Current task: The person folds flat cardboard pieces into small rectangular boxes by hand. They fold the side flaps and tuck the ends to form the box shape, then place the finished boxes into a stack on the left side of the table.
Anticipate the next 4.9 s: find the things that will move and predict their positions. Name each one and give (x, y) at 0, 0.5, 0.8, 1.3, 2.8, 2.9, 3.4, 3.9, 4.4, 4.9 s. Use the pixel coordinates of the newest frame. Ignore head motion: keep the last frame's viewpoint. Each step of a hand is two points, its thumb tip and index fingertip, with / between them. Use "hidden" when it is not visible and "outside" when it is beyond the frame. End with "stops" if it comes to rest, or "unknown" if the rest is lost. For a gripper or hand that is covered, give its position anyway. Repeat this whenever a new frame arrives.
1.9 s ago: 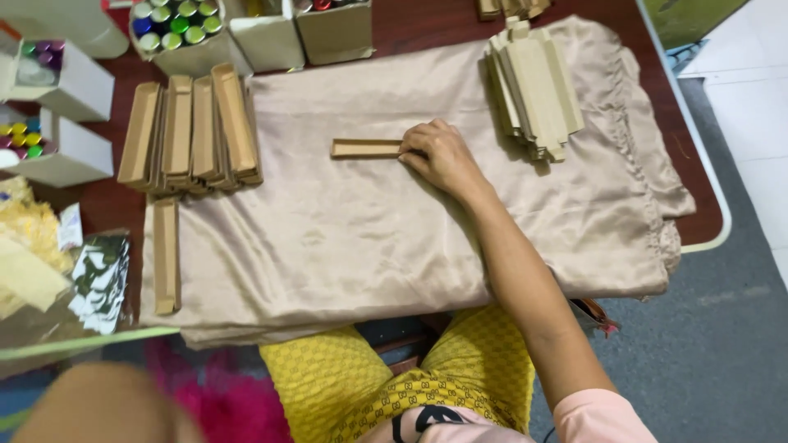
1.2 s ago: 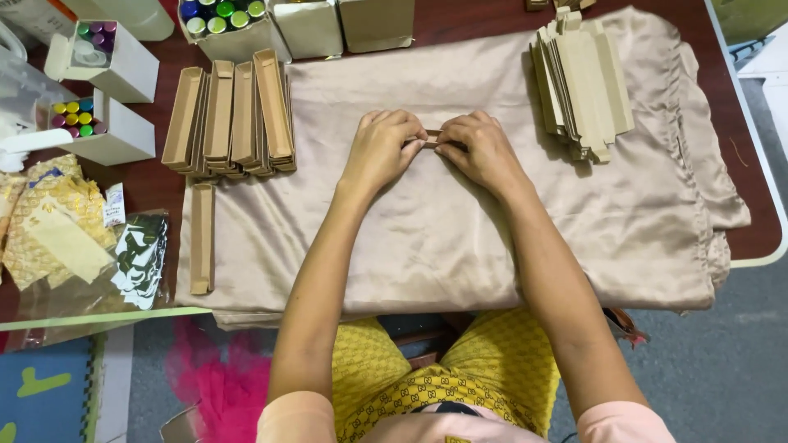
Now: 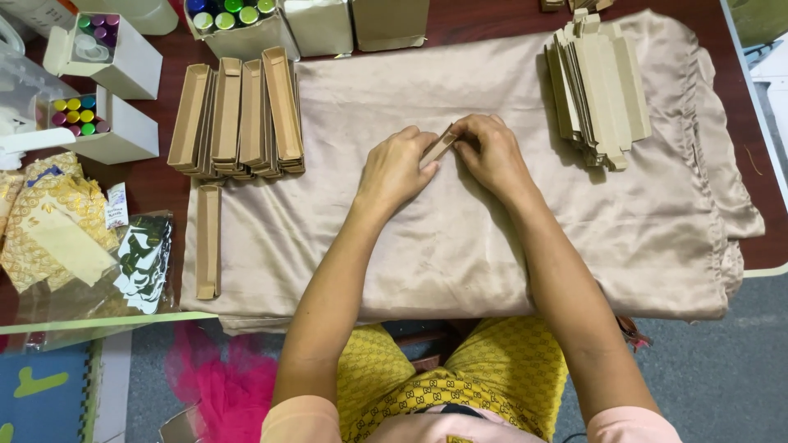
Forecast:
folded brown cardboard tray: (433, 151) (432, 171) (436, 172) (430, 153) (414, 142) (412, 142) (405, 136) (424, 123) (451, 126) (446, 144)
left hand: (435, 166)/(436, 142) (431, 157)/(439, 147) (425, 156)/(434, 146) (419, 159)/(419, 154) (431, 157)/(428, 149) (428, 156)/(425, 149) (429, 162)/(427, 157) (436, 156)/(430, 154) (430, 168)/(424, 160) (429, 161)/(426, 155)
right hand: (457, 145)/(453, 132) (449, 147)/(445, 137) (442, 153)/(444, 145) (438, 173)/(436, 160) (447, 155)/(448, 148) (449, 154)/(449, 146) (439, 173)/(440, 163) (442, 171)/(440, 153) (450, 153)/(445, 140) (452, 154)/(456, 146)

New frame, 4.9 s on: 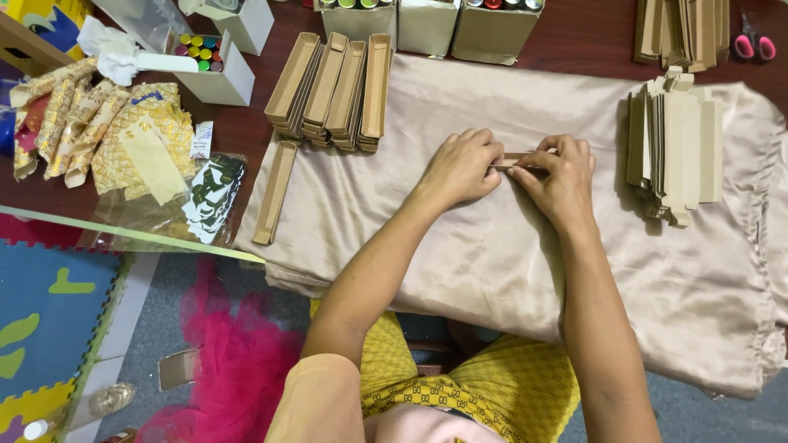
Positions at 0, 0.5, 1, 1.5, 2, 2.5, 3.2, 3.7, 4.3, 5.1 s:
folded brown cardboard tray: (515, 161) (508, 165) (497, 153) (516, 138) (528, 150) (508, 160) (479, 146) (500, 136) (530, 145) (490, 156)
right hand: (516, 173)/(523, 166) (510, 178)/(520, 175) (494, 205)/(506, 192) (501, 191)/(511, 167) (520, 173)/(525, 159) (518, 173)/(527, 167) (499, 188)/(507, 183) (514, 183)/(511, 164) (519, 169)/(518, 159) (512, 176)/(521, 170)

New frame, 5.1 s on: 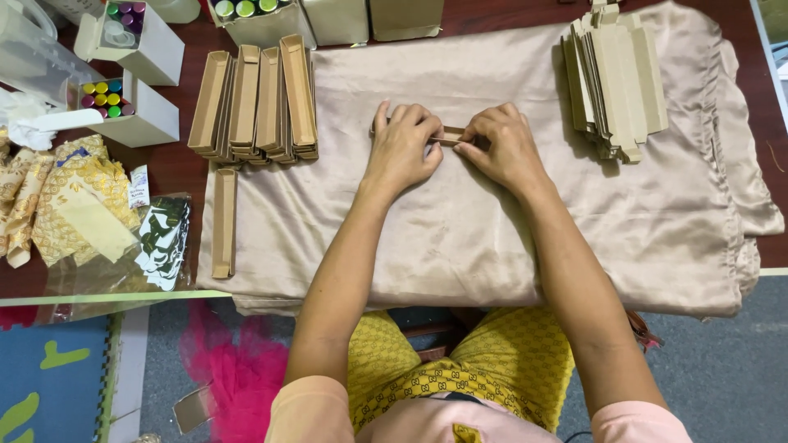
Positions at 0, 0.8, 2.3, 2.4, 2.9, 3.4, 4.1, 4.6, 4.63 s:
folded brown cardboard tray: (433, 133) (443, 108) (443, 125) (440, 117) (235, 219) (219, 220) stops
left hand: (436, 149)/(434, 140) (445, 145)/(440, 134) (408, 134)/(417, 135) (397, 131)/(413, 131) (246, 264)/(242, 251) (226, 252)/(221, 240) (416, 212)/(418, 192) (559, 127)/(601, 88) (561, 126)/(602, 86)
right hand: (460, 148)/(467, 140) (447, 164)/(450, 141) (470, 132)/(476, 112) (471, 125)/(483, 101) (467, 113)/(479, 98) (471, 114)/(479, 103) (611, 76)/(626, 64) (614, 99)/(605, 114) (613, 100)/(606, 117)

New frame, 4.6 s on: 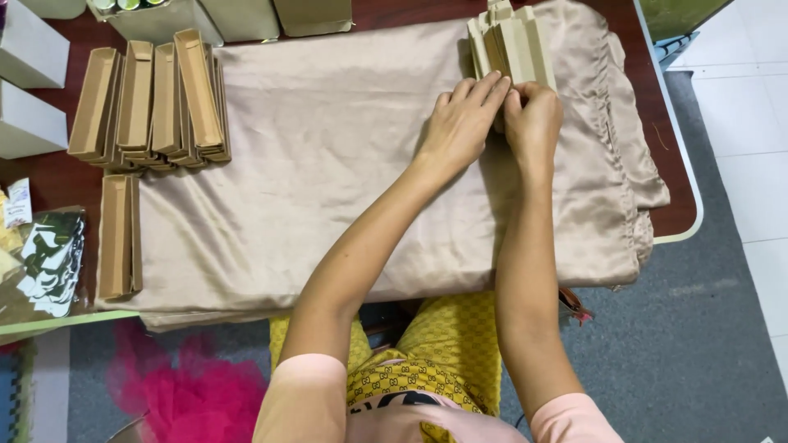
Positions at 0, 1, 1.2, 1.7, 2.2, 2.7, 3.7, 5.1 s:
cardboard box blank with end tabs: (520, 68) (415, 57) (374, 119) (371, 125) (366, 120) (370, 122) (363, 126) (363, 124)
left hand: (473, 120)/(504, 81) (377, 74)/(367, 50) (349, 95)/(348, 90) (354, 130)/(350, 128) (356, 138)/(349, 135) (356, 135)/(358, 95) (366, 142)/(365, 114) (369, 146)/(362, 111)
right hand: (516, 93)/(512, 110) (453, 70)/(447, 77) (389, 109)/(391, 115) (385, 123)/(385, 121) (384, 131)/(389, 129) (386, 135)/(385, 91) (378, 131)/(379, 122) (381, 144)/(376, 123)

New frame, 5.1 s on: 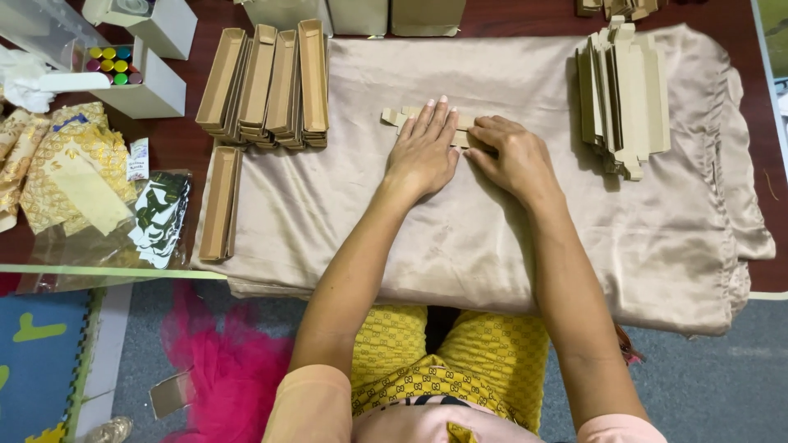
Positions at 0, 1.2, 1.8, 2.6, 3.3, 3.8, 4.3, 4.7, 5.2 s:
cardboard box blank with end tabs: (453, 128) (464, 139) (462, 130) (455, 133) (453, 160) (458, 171) (457, 177) stops
left hand: (457, 150)/(454, 115) (449, 148)/(455, 141) (443, 143)/(448, 137) (446, 147)/(454, 142) (452, 147)/(456, 105) (459, 148)/(452, 115) (449, 151)/(455, 119) (453, 154)/(447, 113) (452, 162)/(458, 129)
right hand: (470, 149)/(469, 128) (480, 141)/(483, 134) (476, 142)/(478, 133) (464, 145)/(470, 137) (463, 143)/(460, 131) (464, 147)/(465, 122) (469, 141)/(463, 125) (469, 139)/(462, 126) (474, 132)/(465, 124)

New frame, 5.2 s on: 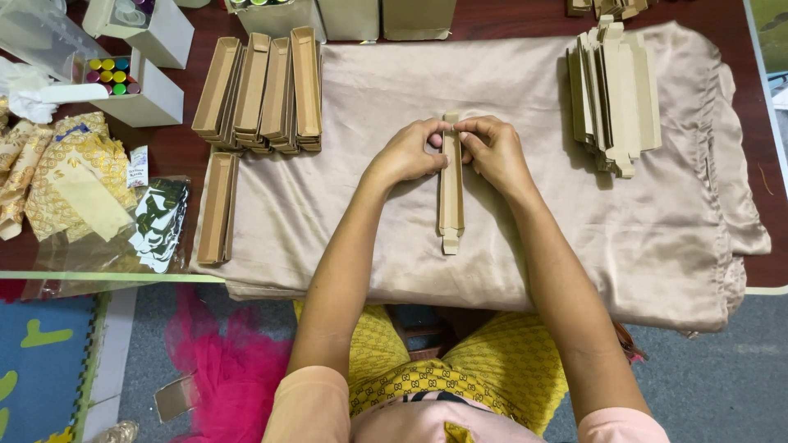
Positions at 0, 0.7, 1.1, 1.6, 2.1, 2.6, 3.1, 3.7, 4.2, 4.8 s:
cardboard box blank with end tabs: (451, 183) (450, 183) (450, 186) (452, 193) (459, 193) (458, 177) (443, 142) (448, 155) (456, 168) (454, 176)
left hand: (444, 164)/(450, 132) (450, 166)/(443, 128) (449, 168)/(447, 132) (454, 171)/(459, 137) (454, 160)/(462, 137) (430, 147)/(443, 116) (421, 152)/(425, 135) (445, 182)/(452, 139) (453, 162)/(449, 129) (451, 171)/(455, 134)
right hand: (465, 135)/(457, 127) (463, 137)/(460, 122) (460, 127)/(455, 129) (464, 142)/(462, 135) (466, 137)/(464, 135) (439, 161)/(453, 136) (460, 162)/(458, 154) (482, 130)/(487, 122) (462, 141)/(470, 114) (469, 139)/(465, 122)

